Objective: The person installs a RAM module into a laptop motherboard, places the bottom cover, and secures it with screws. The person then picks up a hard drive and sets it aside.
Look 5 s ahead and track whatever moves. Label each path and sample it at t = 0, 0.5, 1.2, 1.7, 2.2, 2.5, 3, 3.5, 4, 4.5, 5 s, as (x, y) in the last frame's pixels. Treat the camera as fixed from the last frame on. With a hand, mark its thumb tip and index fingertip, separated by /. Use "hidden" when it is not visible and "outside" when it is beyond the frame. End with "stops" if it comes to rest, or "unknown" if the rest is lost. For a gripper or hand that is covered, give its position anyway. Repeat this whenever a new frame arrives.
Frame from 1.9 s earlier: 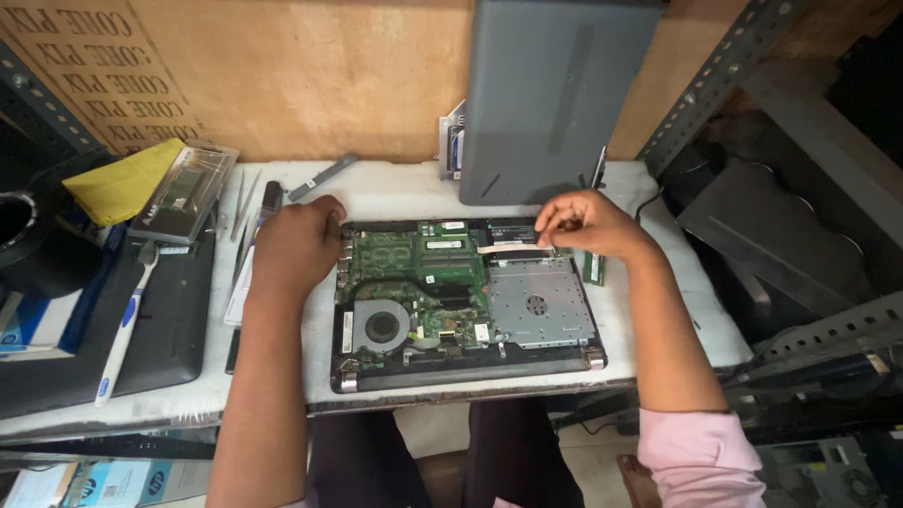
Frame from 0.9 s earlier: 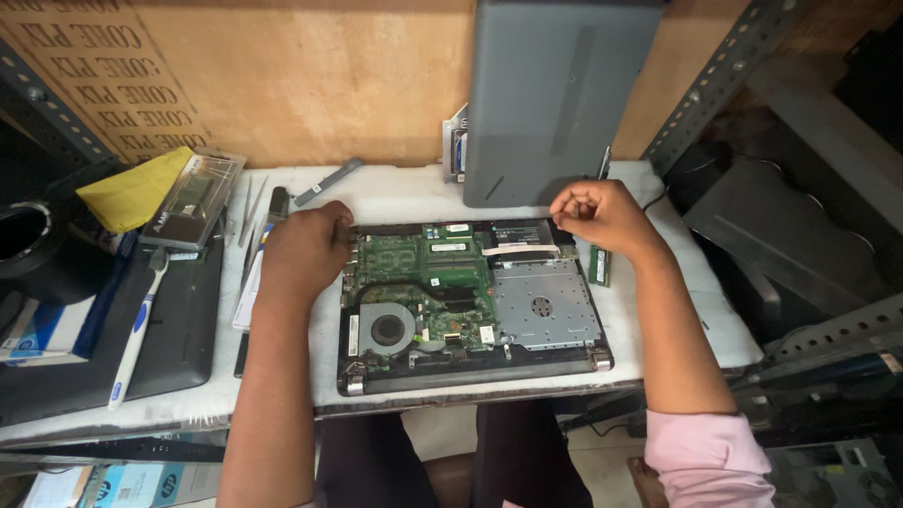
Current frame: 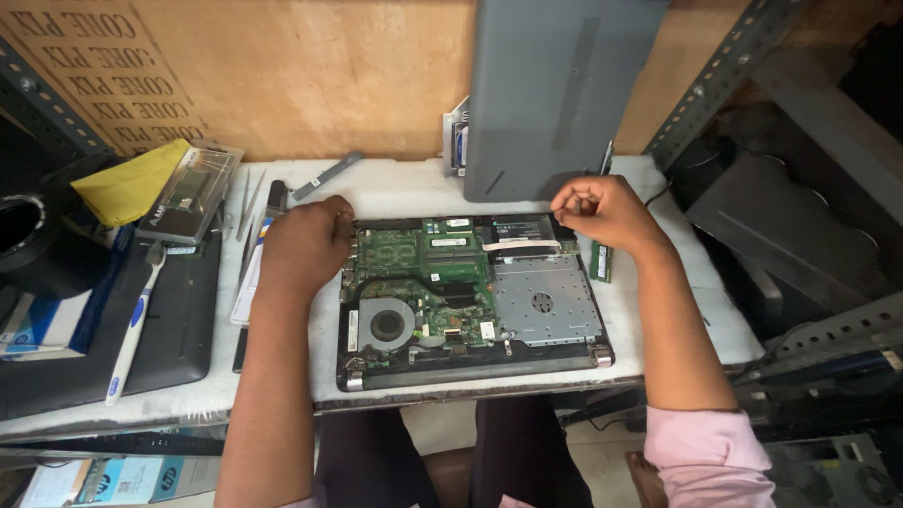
green RAM module: (601, 261) (601, 261) (607, 266) (510, 225) (457, 253) (452, 264) stops
left hand: (346, 216)/(344, 217) (347, 213)/(343, 215) (349, 217)/(346, 215) (410, 241)/(402, 233) (433, 269)/(426, 239) (422, 284)/(419, 269) (426, 284)/(409, 273) (424, 282)/(413, 270) (423, 283)/(412, 272) (424, 280)/(413, 272) (426, 273)/(410, 264)
right hand: (558, 220)/(556, 214) (580, 239)/(575, 224) (613, 281)/(611, 256) (528, 231)/(524, 214) (482, 255)/(480, 242) (475, 278)/(487, 269) (473, 277)/(485, 270) (475, 278)/(477, 269) stops

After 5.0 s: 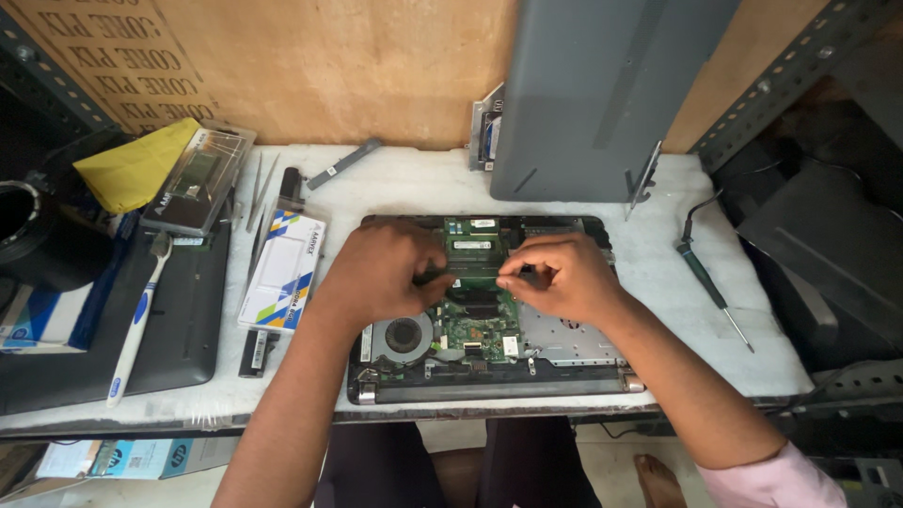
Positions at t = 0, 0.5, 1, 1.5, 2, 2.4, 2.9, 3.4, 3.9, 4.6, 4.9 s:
left hand: (447, 285)/(430, 274) (446, 289)/(440, 267) (448, 289)/(439, 266) (446, 291)/(439, 268) (447, 292)/(440, 261) (443, 302)/(456, 285) (433, 305)/(455, 289) (434, 304)/(455, 292) stops
right hand: (501, 284)/(505, 277) (500, 287)/(500, 271) (499, 288)/(498, 262) (499, 288)/(497, 262) (498, 293)/(492, 278) (502, 292)/(489, 283) (503, 296)/(490, 286) (502, 296)/(492, 284) (506, 290)/(492, 279) (526, 289)/(502, 284) (521, 296)/(506, 291)

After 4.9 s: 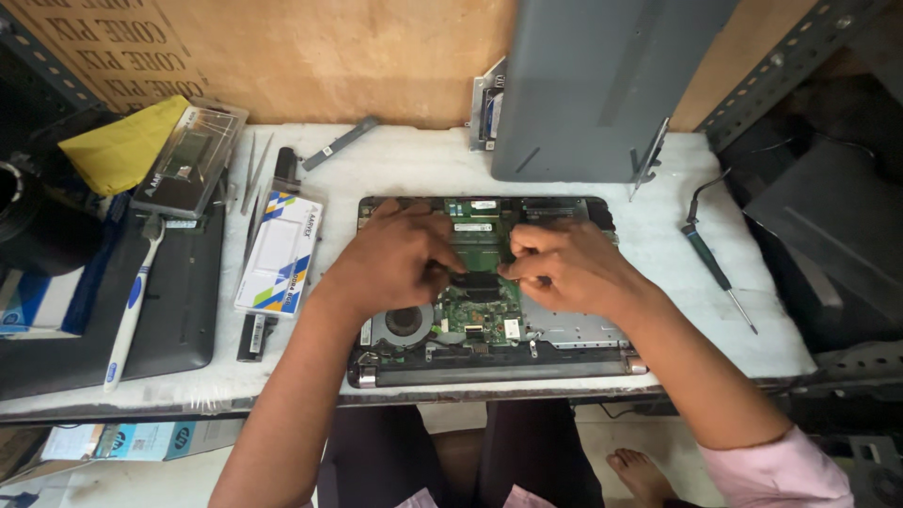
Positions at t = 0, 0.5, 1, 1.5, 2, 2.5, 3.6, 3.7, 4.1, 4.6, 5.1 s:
gray laptop bottom cover: (610, 59) (610, 59) (610, 59) (610, 59) (610, 59) (610, 59) (610, 59) (610, 59) (610, 59) (615, 54) (657, 10)
thin metal pry tool: (648, 157) (648, 157) (648, 157) (648, 157) (643, 161) (654, 165) (702, 150) (708, 141) hidden hidden hidden
left hand: (434, 283)/(456, 276) (425, 262)/(434, 246) (442, 261)/(431, 252) (379, 199)/(367, 197) (365, 194)/(356, 202) (391, 201)/(383, 201) (398, 200)/(386, 205) (395, 199)/(385, 203) (395, 198)/(385, 203) (406, 197)/(397, 189) (406, 213)/(394, 143)
right hand: (523, 282)/(508, 277) (516, 263)/(517, 251) (510, 260)/(508, 253) (559, 214)/(564, 209) (641, 143)/(711, 107) (640, 146)/(652, 124) (707, 135)/(701, 123) (706, 136)/(705, 121) (695, 134)/(703, 113) (672, 137)/(677, 121) (644, 155)/(660, 145)

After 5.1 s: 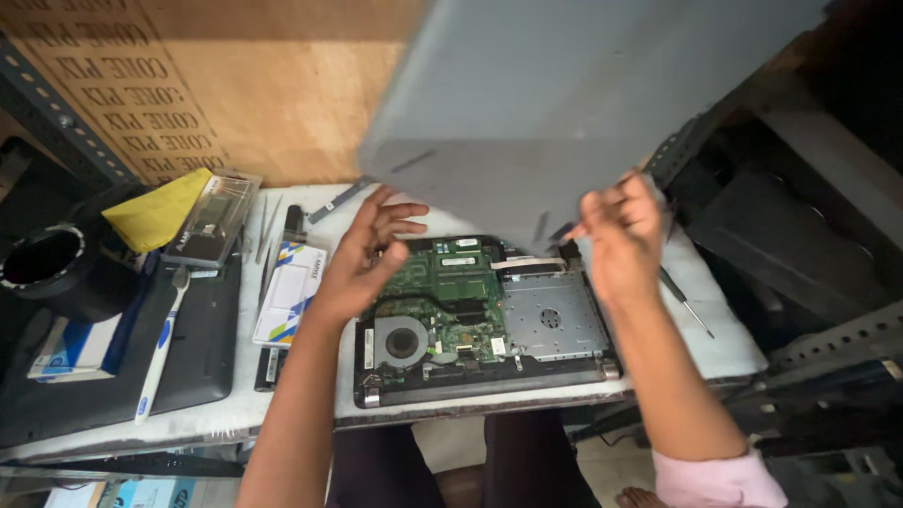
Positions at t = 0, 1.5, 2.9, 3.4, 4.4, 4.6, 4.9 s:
gray laptop bottom cover: (578, 92) (483, 299) (486, 309) stops
left hand: (402, 251)/(391, 197) (357, 230)/(351, 281) (368, 246)/(349, 275) stops
right hand: (588, 194)/(599, 186) (588, 256)/(586, 235) (581, 267)/(585, 249) stops

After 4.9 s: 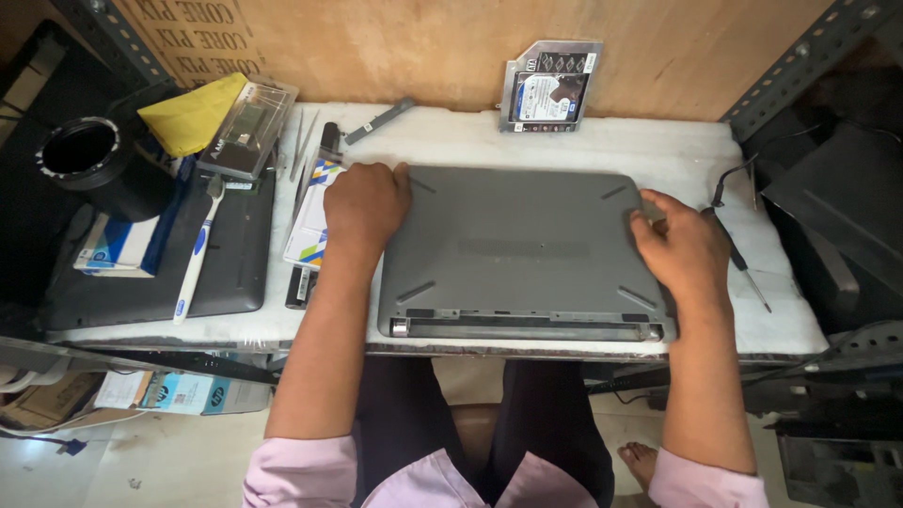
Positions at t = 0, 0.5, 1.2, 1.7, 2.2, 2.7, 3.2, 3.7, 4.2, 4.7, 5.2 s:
left hand: (404, 166)/(382, 193) (403, 166)/(385, 194) (404, 168)/(385, 184) (405, 170)/(386, 179) (405, 170)/(389, 180) (415, 265)/(425, 247) (455, 367)/(444, 298) (503, 352)/(496, 299) (502, 341)/(496, 293) (440, 343)/(415, 295) (453, 236)/(426, 184)
right hand: (634, 218)/(643, 193) (634, 217)/(642, 196) (631, 215)/(640, 187) (631, 217)/(635, 188) (632, 216)/(639, 189) (624, 271)/(617, 249) (550, 375)/(575, 295) (484, 396)/(511, 301) (551, 368)/(602, 294) (560, 355)/(599, 298) (555, 269)/(573, 209)

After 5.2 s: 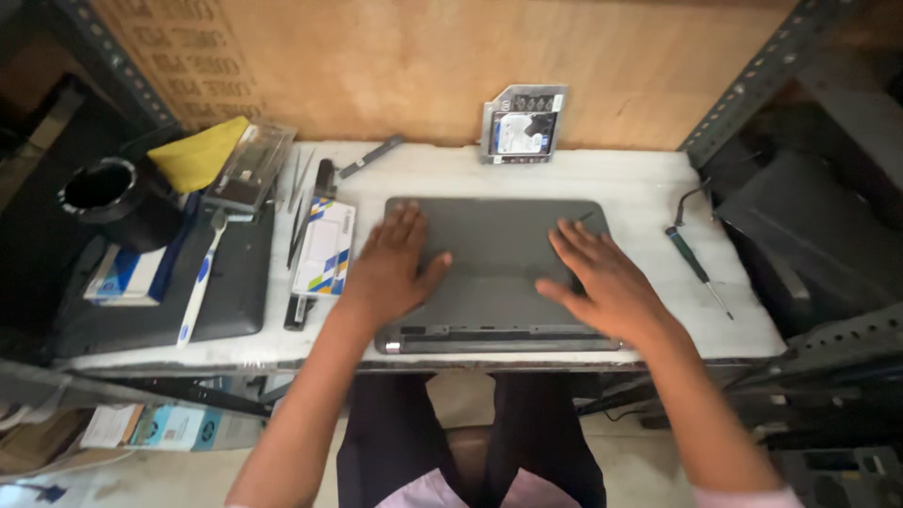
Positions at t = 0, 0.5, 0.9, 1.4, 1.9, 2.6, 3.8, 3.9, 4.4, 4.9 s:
left hand: (445, 259)/(419, 212) (455, 212)/(445, 207) (446, 198)/(441, 197) (448, 196)/(438, 199) (432, 196)/(433, 198) (405, 197)/(411, 199) (403, 263)/(404, 239) (396, 278)/(396, 254) (392, 291)/(396, 261) (394, 291)/(398, 257)
right hand: (542, 287)/(556, 231) (563, 219)/(552, 200) (568, 200)/(573, 201) (553, 195)/(578, 206) (557, 203)/(562, 202) (586, 206)/(588, 202) (628, 270)/(623, 245) (636, 290)/(631, 262) (639, 301)/(630, 286) (634, 285)/(634, 281)

